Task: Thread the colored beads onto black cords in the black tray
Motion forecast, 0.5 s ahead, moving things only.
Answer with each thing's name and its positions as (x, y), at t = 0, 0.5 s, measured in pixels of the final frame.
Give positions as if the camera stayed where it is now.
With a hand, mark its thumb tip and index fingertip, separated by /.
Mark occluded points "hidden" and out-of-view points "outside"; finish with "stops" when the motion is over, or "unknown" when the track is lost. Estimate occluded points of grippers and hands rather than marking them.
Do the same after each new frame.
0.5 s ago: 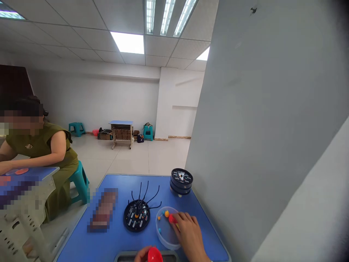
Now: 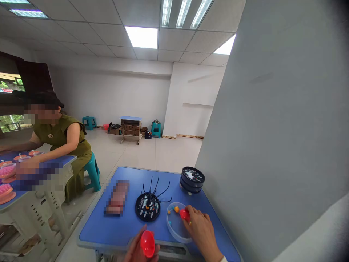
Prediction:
red plastic half sphere: (184, 215) (169, 243)
right hand: (186, 213)/(184, 212) (174, 253)/(169, 225)

